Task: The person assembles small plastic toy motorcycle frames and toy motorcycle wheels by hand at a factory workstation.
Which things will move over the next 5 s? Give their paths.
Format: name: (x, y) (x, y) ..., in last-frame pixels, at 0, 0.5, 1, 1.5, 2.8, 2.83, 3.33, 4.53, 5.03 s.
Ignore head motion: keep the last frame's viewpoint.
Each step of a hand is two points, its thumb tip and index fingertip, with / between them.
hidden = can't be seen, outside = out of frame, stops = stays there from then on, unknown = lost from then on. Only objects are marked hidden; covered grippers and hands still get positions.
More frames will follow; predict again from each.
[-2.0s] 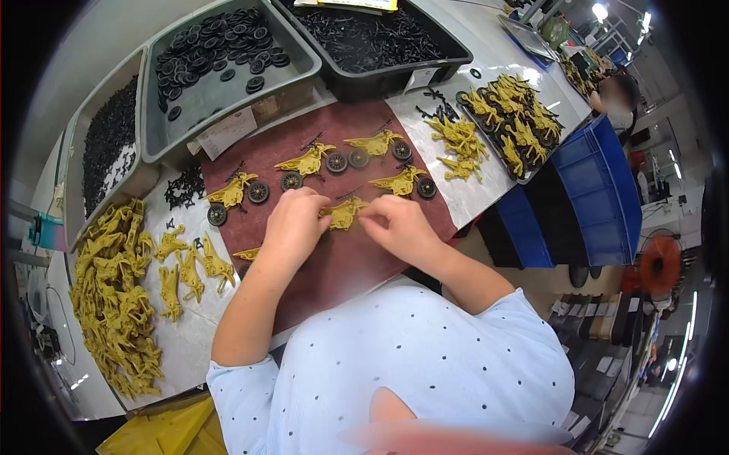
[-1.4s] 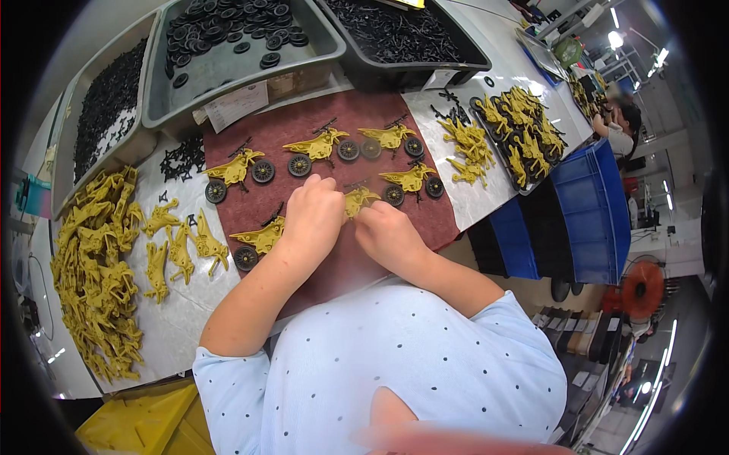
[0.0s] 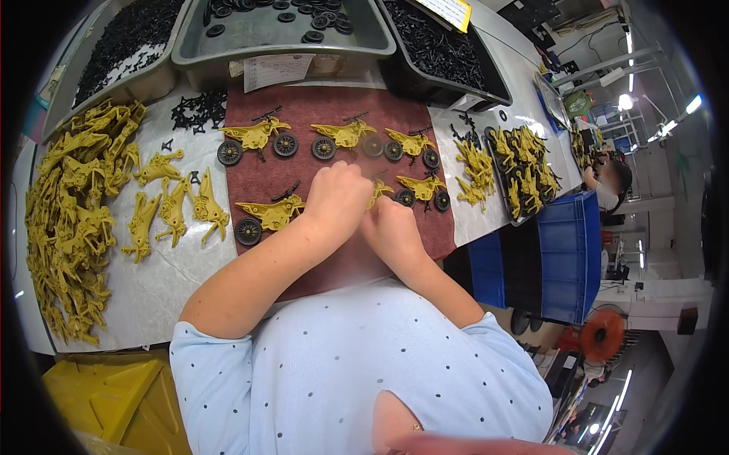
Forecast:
left hand: (354, 207)/(351, 195) (362, 186)/(357, 175) (324, 148)/(344, 150) (263, 229)/(263, 204) (273, 225)/(270, 213) (273, 225)/(271, 213) (276, 225)/(272, 213) (267, 232)/(267, 215) (271, 237)/(278, 212)
right hand: (363, 212)/(375, 216) (404, 188)/(406, 185) (344, 206)/(342, 185) (310, 221)/(306, 205) (299, 240)/(295, 235) (299, 239)/(295, 235) (299, 239)/(300, 227) (296, 192)/(295, 185) (298, 196)/(295, 188)

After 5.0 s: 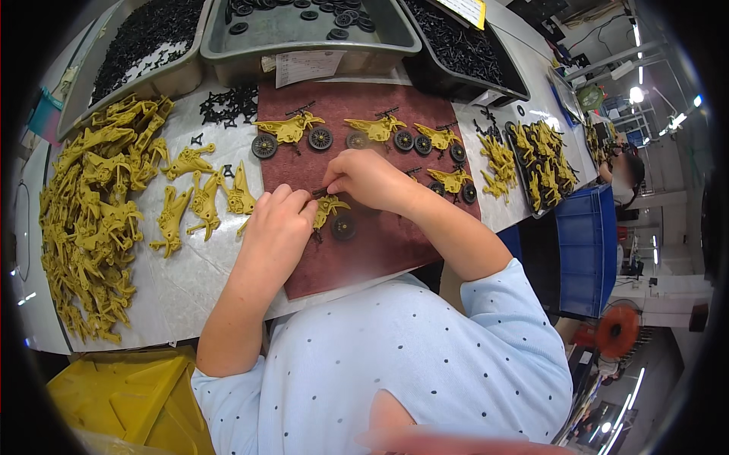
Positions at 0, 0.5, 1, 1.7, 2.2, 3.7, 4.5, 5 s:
yellow toy motorcycle with black wheels: (452, 182) (452, 182) (452, 182) (452, 182) (452, 182) (452, 182) (438, 192) (441, 188)
yellow plastic motorcycle frame half: hidden hidden hidden (489, 185) (477, 184) (478, 193) (443, 190) (445, 186)
left hand: (306, 229)/(314, 204) (308, 221)/(309, 210) (307, 222)/(309, 209) (293, 236)/(300, 205) (395, 211)/(402, 192) (436, 173)/(443, 166) (430, 206)/(438, 182) (435, 201)/(441, 180)
right hand: (332, 189)/(328, 182) (332, 195)/(328, 190) (325, 192)/(324, 185) (493, 180)/(490, 171) (483, 197)/(484, 180) (477, 209)/(481, 185) (450, 199)/(450, 184) (451, 195)/(455, 173)

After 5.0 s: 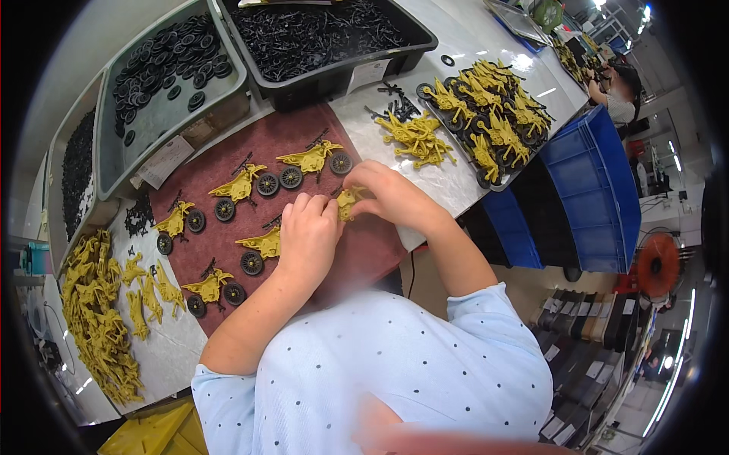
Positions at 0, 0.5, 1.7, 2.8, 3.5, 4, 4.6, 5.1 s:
yellow toy motorcycle with black wheels: (343, 208) (345, 201) (354, 210) (350, 255) (345, 249) (345, 259) (348, 261) (349, 270)
yellow plastic motorcycle frame half: (345, 205) (347, 197) (357, 206) (350, 253) (345, 247) (343, 255) (347, 257) (348, 267)
left hand: (337, 226)/(335, 202) (337, 221)/(334, 204) (340, 235)/(346, 210) (344, 263)/(336, 250) (335, 255)/(333, 246) (322, 240)/(344, 257) (339, 276)/(334, 248) (344, 285)/(337, 260)
right hand: (355, 213)/(349, 186) (348, 216)/(357, 179) (353, 227)/(360, 201) (375, 226)/(352, 208) (377, 217)/(360, 191) (357, 274)/(354, 234) (347, 277)/(349, 242) (355, 284)/(353, 252)

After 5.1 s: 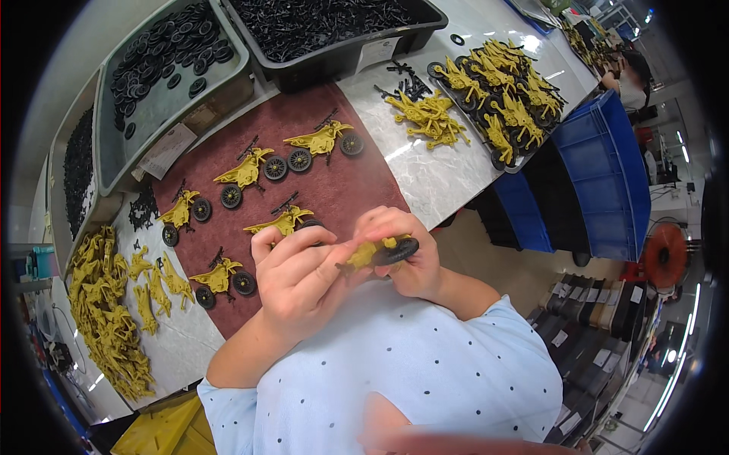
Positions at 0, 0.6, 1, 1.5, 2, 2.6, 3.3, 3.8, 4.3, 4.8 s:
yellow toy motorcycle with black wheels: (364, 256) (363, 264) (362, 255) (352, 242) (349, 232) (353, 234) (533, 102) (542, 107) (535, 101) (535, 101)
yellow plastic motorcycle frame half: (363, 253) (363, 261) (361, 252) (352, 239) (344, 229) (345, 230) (532, 101) (540, 105) (535, 104) hidden
left hand: (359, 272)/(352, 245) (345, 281)/(345, 252) (339, 272)/(338, 243) (329, 262)/(333, 239) (331, 259)/(317, 193) (332, 245)/(270, 177) (256, 231)/(253, 196) (248, 232)/(247, 204) (277, 235)/(278, 211) (261, 242)/(259, 216)
right hand: (371, 270)/(368, 237) (370, 278)/(374, 244) (375, 256)/(372, 222) (384, 208)/(364, 181) (361, 231)/(354, 205) (361, 219)/(359, 167) (528, 96)/(547, 88) (539, 106)/(559, 99) (458, 137)/(438, 109) (446, 118)/(433, 96)

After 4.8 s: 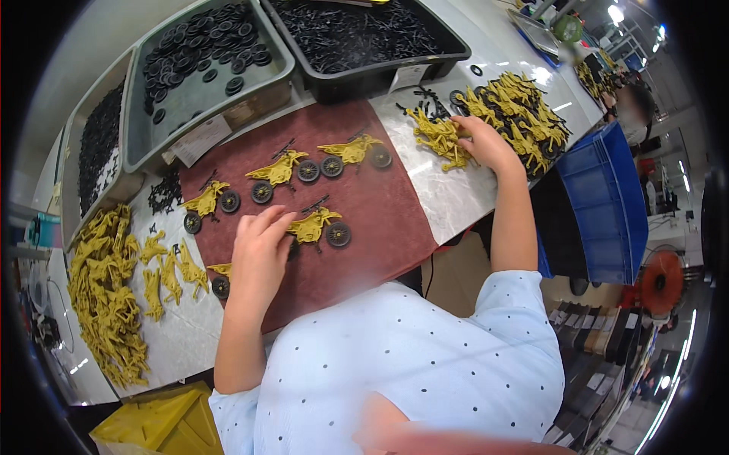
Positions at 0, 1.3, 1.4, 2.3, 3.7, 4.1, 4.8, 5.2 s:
yellow toy motorcycle with black wheels: (311, 227) (311, 227) (312, 244) (322, 233) (324, 228) (325, 228) (323, 224) (320, 233)
yellow plastic motorcycle frame half: (456, 139) (320, 235) (320, 240) (326, 225) (328, 225) (329, 226) (330, 226) (327, 234)
left hand: (285, 239)/(288, 213) (315, 256)/(309, 216) (311, 257)/(307, 215) (319, 246)/(312, 219) (315, 251)/(316, 228) (315, 251)/(316, 230) (318, 249)/(317, 233) (311, 253)/(306, 231)
right hand: (462, 142)/(451, 121) (344, 249)/(323, 228) (339, 254)/(316, 229) (343, 220)/(334, 195) (332, 241)/(336, 202) (330, 243)/(338, 190) (333, 242)/(342, 195) (337, 242)/(336, 218)

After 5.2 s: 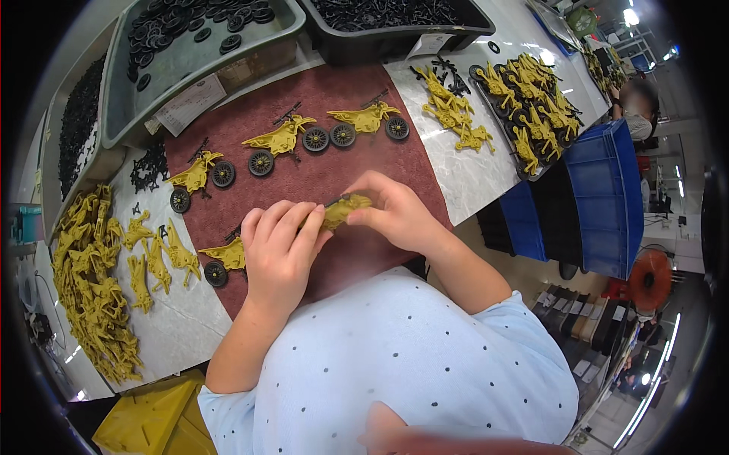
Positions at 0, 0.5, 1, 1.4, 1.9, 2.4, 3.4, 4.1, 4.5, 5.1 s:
yellow toy motorcycle with black wheels: (335, 213) (326, 231) (328, 233) (324, 221) (335, 231) (338, 245) (338, 247) (324, 250) (338, 248) (347, 259)
yellow plastic motorcycle frame half: (337, 212) (327, 233) (328, 236) (324, 224) (337, 234) (341, 247) (341, 247) (320, 245) (337, 244) (347, 255)
left hand: (319, 233)/(316, 209) (321, 246)/(306, 224) (319, 249)/(307, 225) (319, 242)/(313, 223) (328, 255)/(316, 227) (324, 251)/(321, 230) (330, 259)/(323, 239) (305, 227)/(327, 242) (312, 247)/(311, 219) (322, 272)/(331, 251)
right hand: (347, 220)/(345, 193) (347, 238)/(338, 208) (343, 245)/(337, 214) (344, 221)/(354, 213) (349, 253)/(343, 211) (341, 268)/(339, 227) (353, 249)/(335, 232) (377, 293)/(340, 198) (352, 272)/(344, 230) (352, 284)/(350, 242)

